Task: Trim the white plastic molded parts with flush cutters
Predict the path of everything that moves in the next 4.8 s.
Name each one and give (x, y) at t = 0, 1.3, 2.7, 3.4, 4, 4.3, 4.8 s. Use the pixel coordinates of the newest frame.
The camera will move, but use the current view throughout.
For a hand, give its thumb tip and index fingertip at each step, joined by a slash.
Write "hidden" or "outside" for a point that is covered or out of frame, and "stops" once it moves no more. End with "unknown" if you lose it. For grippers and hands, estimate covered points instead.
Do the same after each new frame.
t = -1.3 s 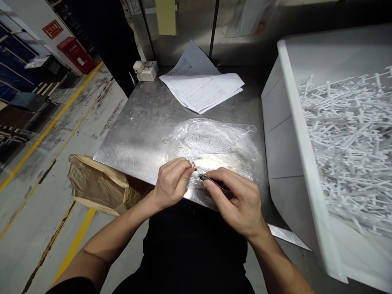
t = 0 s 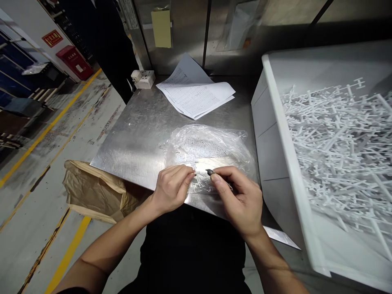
small metal cutters: (217, 176) (212, 178) (208, 181) (210, 179) (215, 176) (208, 178) (206, 179)
white plastic molded sprue: (194, 171) (202, 183) (198, 181) (203, 184) (193, 176) (189, 175) (189, 176)
left hand: (192, 174)/(194, 178) (199, 187)/(196, 194) (194, 184)/(193, 194) (195, 184)/(195, 194) (191, 179)/(196, 182) (189, 175)/(190, 183) (188, 176)/(186, 186)
right hand: (212, 174)/(210, 179) (207, 176)/(206, 180) (205, 181)/(204, 184) (205, 177)/(204, 183) (210, 174)/(208, 175) (205, 178)/(200, 179) (202, 180)/(198, 181)

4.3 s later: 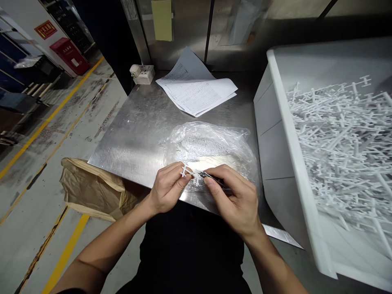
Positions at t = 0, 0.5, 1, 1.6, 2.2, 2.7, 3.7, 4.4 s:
small metal cutters: (210, 177) (208, 179) (210, 179) (217, 173) (209, 184) (209, 183) (211, 179) (221, 175)
left hand: (191, 174)/(192, 182) (190, 175)/(187, 185) (191, 174)/(189, 185) (193, 172)/(197, 172) (191, 173)/(192, 182) (193, 172)/(192, 181) stops
right hand: (208, 177)/(203, 178) (205, 179)/(201, 180) (206, 177)/(203, 180) (212, 172)/(210, 173) (205, 185)/(201, 183) (206, 184)/(202, 184) (206, 175)/(206, 182) (218, 172)/(215, 179)

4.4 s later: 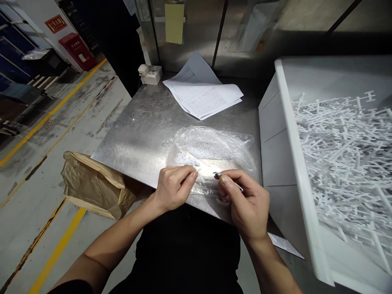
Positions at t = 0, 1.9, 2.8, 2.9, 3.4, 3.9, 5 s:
small metal cutters: (224, 178) (219, 177) (213, 189) (215, 189) (217, 190) (229, 184) (232, 164)
clear plastic bag of small parts: (211, 155) (211, 155) (211, 155) (211, 155) (211, 155) (211, 155) (203, 134)
left hand: (196, 172)/(196, 180) (85, 170)/(89, 169) (131, 122)/(134, 120) (131, 122)/(134, 119) (197, 144)/(192, 153) (170, 198)/(174, 189) (152, 123)/(159, 125)
right hand: (221, 175)/(218, 182) (210, 177)/(216, 169) (206, 187)/(206, 184) (207, 186)/(207, 184) (210, 186)/(209, 187) (224, 184)/(223, 180) (225, 167)/(235, 168)

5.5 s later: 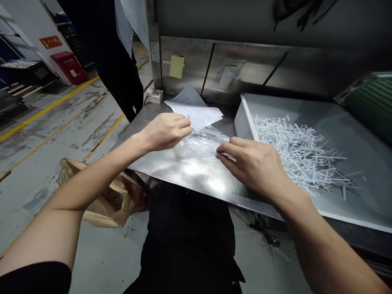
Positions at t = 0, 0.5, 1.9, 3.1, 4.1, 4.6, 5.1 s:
small metal cutters: (223, 154) (217, 172) hidden (215, 161) hidden hidden hidden
clear plastic bag of small parts: (201, 143) (200, 150) stops
left hand: (187, 121)/(185, 127) (168, 161)/(175, 156) (184, 165)/(193, 159) unknown
right hand: (221, 149)/(224, 151) (214, 175)/(211, 174) (214, 157)/(207, 149) (212, 161)/(211, 162) (209, 160)/(211, 153) (213, 157)/(209, 158) (216, 145)/(215, 137)

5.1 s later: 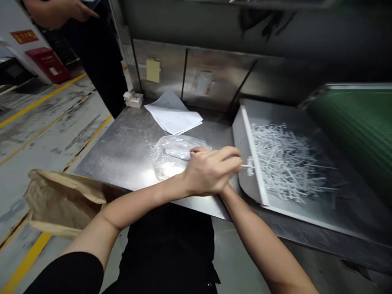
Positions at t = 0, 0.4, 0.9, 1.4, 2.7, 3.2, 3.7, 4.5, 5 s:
small metal cutters: hidden (198, 150) (208, 142) (208, 143) (199, 151) (199, 151) (198, 152) (199, 148) (197, 152)
clear plastic bag of small parts: (178, 157) (185, 154) (192, 151) stops
white plastic molded sprue: (245, 167) (181, 154) (201, 147) (192, 146) (194, 157) (195, 157) (193, 156) (190, 160) (190, 159)
left hand: (238, 166)/(237, 168) (176, 155)/(177, 157) (196, 150)/(193, 153) (188, 146)/(191, 148) (187, 157)/(187, 162) stops
right hand: (189, 153)/(190, 145) (195, 148)/(194, 149) (205, 143)/(203, 142) (207, 143)/(204, 138) (196, 151)/(196, 154) (197, 152)/(197, 155) (195, 152)/(196, 156) (197, 151)/(195, 147) (196, 154)/(193, 152)

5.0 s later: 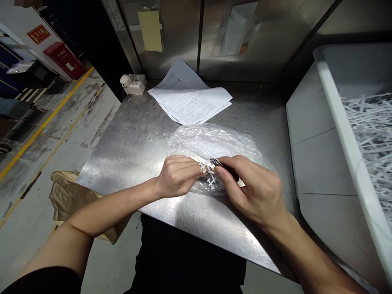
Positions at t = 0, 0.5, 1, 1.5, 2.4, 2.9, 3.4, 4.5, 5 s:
white plastic molded sprue: (208, 173) (210, 174) (208, 170) (210, 171) (209, 173) (210, 174) (208, 174) (196, 156) (201, 161)
left hand: (205, 172)/(205, 175) (204, 172)/(205, 177) (204, 171)/(204, 177) (207, 173)/(203, 178) (206, 171)/(204, 176) (205, 173)/(204, 177) (205, 173)/(202, 180) (197, 158)/(194, 166) (199, 162)/(198, 169)
right hand: (218, 168)/(213, 166) (218, 167)/(215, 165) (217, 168)/(214, 166) (217, 166)/(215, 168) (216, 165)/(216, 170) (215, 168)/(215, 173) (215, 170)/(213, 174) (220, 161)/(218, 163) (218, 166)/(216, 169)

